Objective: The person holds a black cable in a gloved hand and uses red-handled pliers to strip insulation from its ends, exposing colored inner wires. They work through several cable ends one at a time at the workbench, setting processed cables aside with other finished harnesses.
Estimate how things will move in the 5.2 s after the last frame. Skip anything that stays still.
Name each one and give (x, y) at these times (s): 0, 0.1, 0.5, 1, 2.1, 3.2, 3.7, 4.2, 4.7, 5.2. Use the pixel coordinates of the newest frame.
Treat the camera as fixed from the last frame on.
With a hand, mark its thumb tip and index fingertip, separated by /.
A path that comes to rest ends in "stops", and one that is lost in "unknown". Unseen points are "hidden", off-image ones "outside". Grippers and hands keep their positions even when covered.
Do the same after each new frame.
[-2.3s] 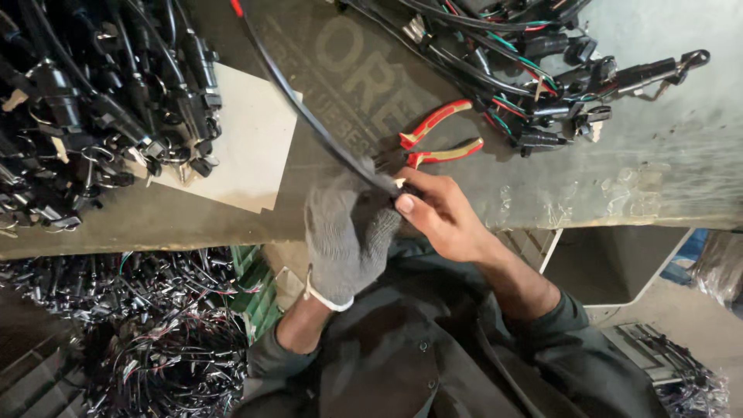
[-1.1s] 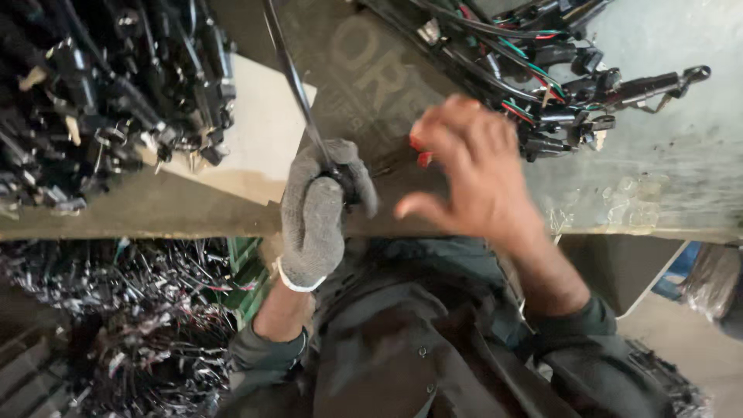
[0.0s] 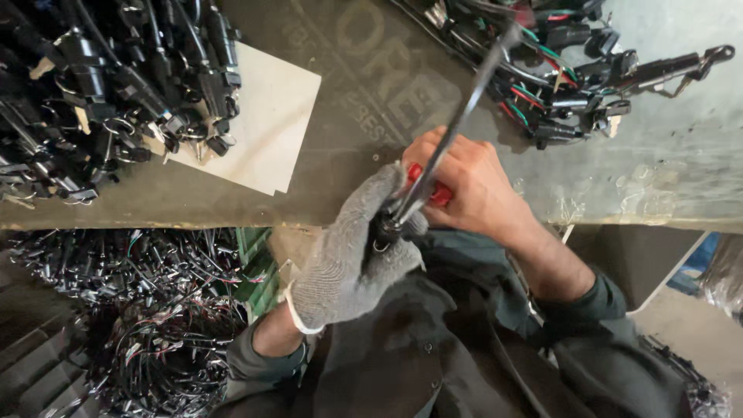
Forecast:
red and yellow pliers: (425, 189) (421, 194) (431, 209) (422, 214) (441, 141) stops
black cable with key switch: (404, 211) (398, 196) (406, 206) (407, 198) (127, 114) hidden hidden hidden hidden hidden
black cable with key switch: hidden hidden hidden hidden hidden (388, 213) (314, 184) (474, 238) (380, 192) (368, 200)
left hand: (397, 250)/(378, 178) (399, 239)/(370, 171) (403, 228)/(373, 183) (390, 224)/(369, 167) (211, 151)/(147, 94) (396, 179)/(404, 153) (311, 207)/(344, 193) (490, 269)/(466, 224) (371, 211)/(391, 203) (397, 212)/(375, 181)
right hand: (406, 196)/(418, 175) (415, 198)/(412, 173) (403, 201)/(435, 191) (406, 216)/(421, 196) (451, 118)/(481, 71) (404, 255)/(386, 242) (387, 218)/(394, 192) outside/(730, 333) (436, 188)/(399, 143) (417, 202)/(413, 170)

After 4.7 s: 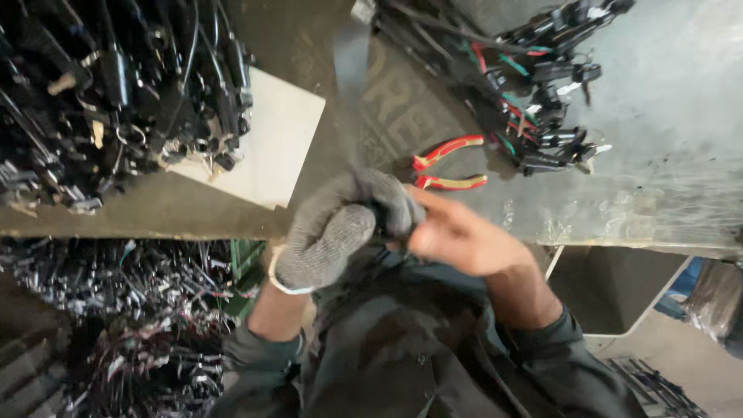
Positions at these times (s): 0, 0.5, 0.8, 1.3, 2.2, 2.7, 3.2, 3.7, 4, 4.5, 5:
red and yellow pliers: (434, 167) (434, 167) (434, 167) (434, 167) (434, 167) (434, 167) (465, 164) (420, 205) (414, 208) (427, 225) (411, 226)
black cable with key switch: (377, 209) (365, 217) (365, 212) (359, 195) (377, 251) (374, 170) (400, 182) (399, 216) (394, 212) (404, 221) (397, 210)
left hand: (368, 227)/(387, 220) (392, 229)/(372, 199) (401, 231)/(372, 177) (384, 204)/(360, 168) (400, 268)/(409, 232) (375, 200)/(383, 165) (373, 219)/(388, 198) (380, 244)/(375, 178) (401, 257)/(370, 189) (388, 241)/(370, 205) (389, 247)/(364, 186)
right hand: (431, 207)/(396, 164) (412, 220)/(408, 189) (411, 226)/(406, 193) (396, 217)/(398, 184) (407, 266)/(399, 267) (398, 233)/(403, 172) (469, 187)/(463, 160) (387, 208)/(421, 192) (401, 216)/(404, 195) (414, 219)/(434, 208) (394, 231)/(410, 209)

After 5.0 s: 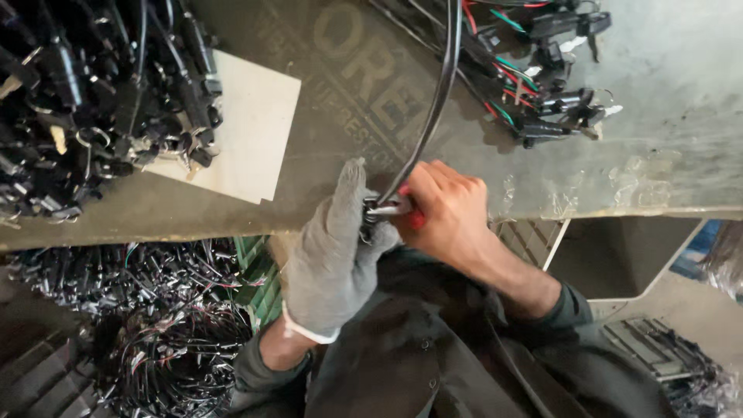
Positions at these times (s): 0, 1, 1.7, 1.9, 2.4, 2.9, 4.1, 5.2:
red and yellow pliers: (407, 208) (415, 135) (429, 135) stops
black cable with key switch: (392, 192) (97, 155) hidden hidden hidden hidden hidden hidden
black cable with key switch: hidden hidden (409, 139) (397, 141) (353, 263) (277, 179) (353, 179) (350, 201)
left hand: (387, 231)/(353, 170) (161, 162)/(64, 141) (432, 222)/(432, 185) (412, 232)/(397, 201) (378, 206)/(380, 190) (305, 192)/(332, 161) (369, 185)/(365, 165) (398, 200)/(383, 185)
right hand: (393, 213)/(407, 189) (415, 143)/(442, 86) (424, 155)/(407, 162) (407, 147)/(387, 149) (388, 275)/(372, 268) (372, 217)/(381, 188) (394, 205)/(401, 164) (417, 201)/(402, 168)

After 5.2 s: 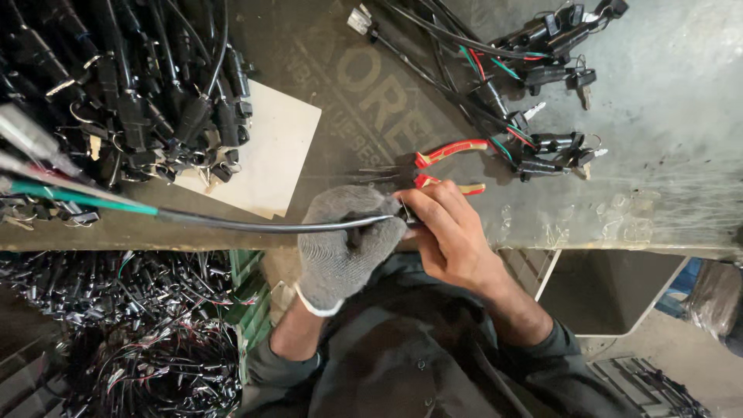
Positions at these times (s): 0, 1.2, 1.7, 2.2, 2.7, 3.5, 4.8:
red and yellow pliers: (434, 167) (434, 167) (434, 167) (434, 167) (434, 167) (405, 222) (408, 236)
black cable with key switch: (354, 223) (367, 229) (388, 181) (402, 203) (392, 192) (392, 234) (395, 216)
left hand: (401, 224)/(387, 209) (401, 263)/(405, 246) (390, 232)/(386, 181) (370, 215)/(390, 198) (367, 220)/(375, 201) (368, 256)/(367, 200) (378, 247)/(359, 203)
right hand: (417, 227)/(405, 194) (407, 260)/(375, 237) (414, 217)/(419, 185) (420, 204)/(412, 199) (405, 188)/(445, 129) (379, 222)/(402, 200) (397, 239)/(409, 217)

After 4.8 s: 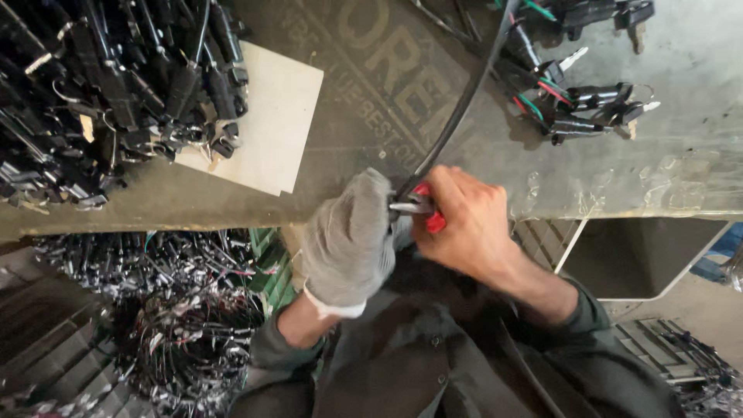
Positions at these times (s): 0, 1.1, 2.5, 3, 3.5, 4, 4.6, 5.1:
red and yellow pliers: (425, 208) (450, 124) stops
black cable with key switch: (411, 186) (181, 95) hidden hidden hidden hidden hidden hidden
black cable with key switch: (590, 96) hidden (416, 271) (382, 206) (390, 222) (383, 209) (403, 190) (500, 136)
left hand: (393, 218)/(371, 174) (200, 143)/(75, 114) (423, 219)/(434, 196) (271, 159)/(342, 151) (300, 187)/(331, 152) (306, 175)/(349, 157) (275, 144)/(316, 122) (347, 157)/(352, 129)
right hand: (413, 209)/(426, 186) (457, 92)/(485, 57) (412, 272)/(399, 264) (396, 213)/(402, 215) (404, 221)/(411, 228) (384, 212)/(383, 196) (415, 191)/(423, 176) (378, 172)/(378, 144)

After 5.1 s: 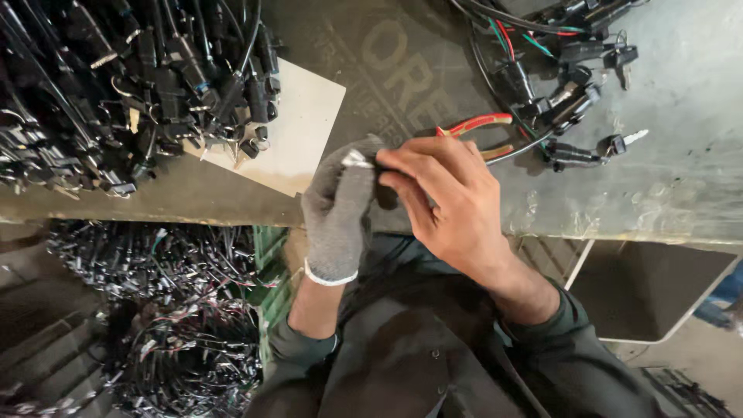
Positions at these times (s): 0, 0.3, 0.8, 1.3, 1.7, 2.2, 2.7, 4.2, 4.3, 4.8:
black cable with key switch: (502, 157) (508, 155) (481, 164) (494, 156) (509, 152) (428, 200) (415, 180) (340, 266) (351, 279) (555, 300)
black cable with key switch: (567, 154) (567, 154) (567, 154) (567, 154) (567, 154) (551, 186) (558, 188) (370, 180) stops
left hand: (358, 170)/(365, 146) (351, 174)/(363, 152) (371, 178)/(366, 156) (377, 186)/(363, 151) (387, 199)/(393, 175) (391, 199)/(408, 177) (298, 186)/(332, 180) (258, 223)/(270, 187) (249, 244)/(262, 206) (521, 312)/(535, 307)
right hand: (387, 182)/(390, 155) (414, 177)/(425, 167) (416, 199)/(421, 188) (408, 191)/(405, 175) (397, 197)/(431, 164) (436, 200)/(442, 183) (437, 193)/(472, 148) (398, 224)/(406, 185) (417, 259)/(422, 210) (653, 304)/(569, 318)

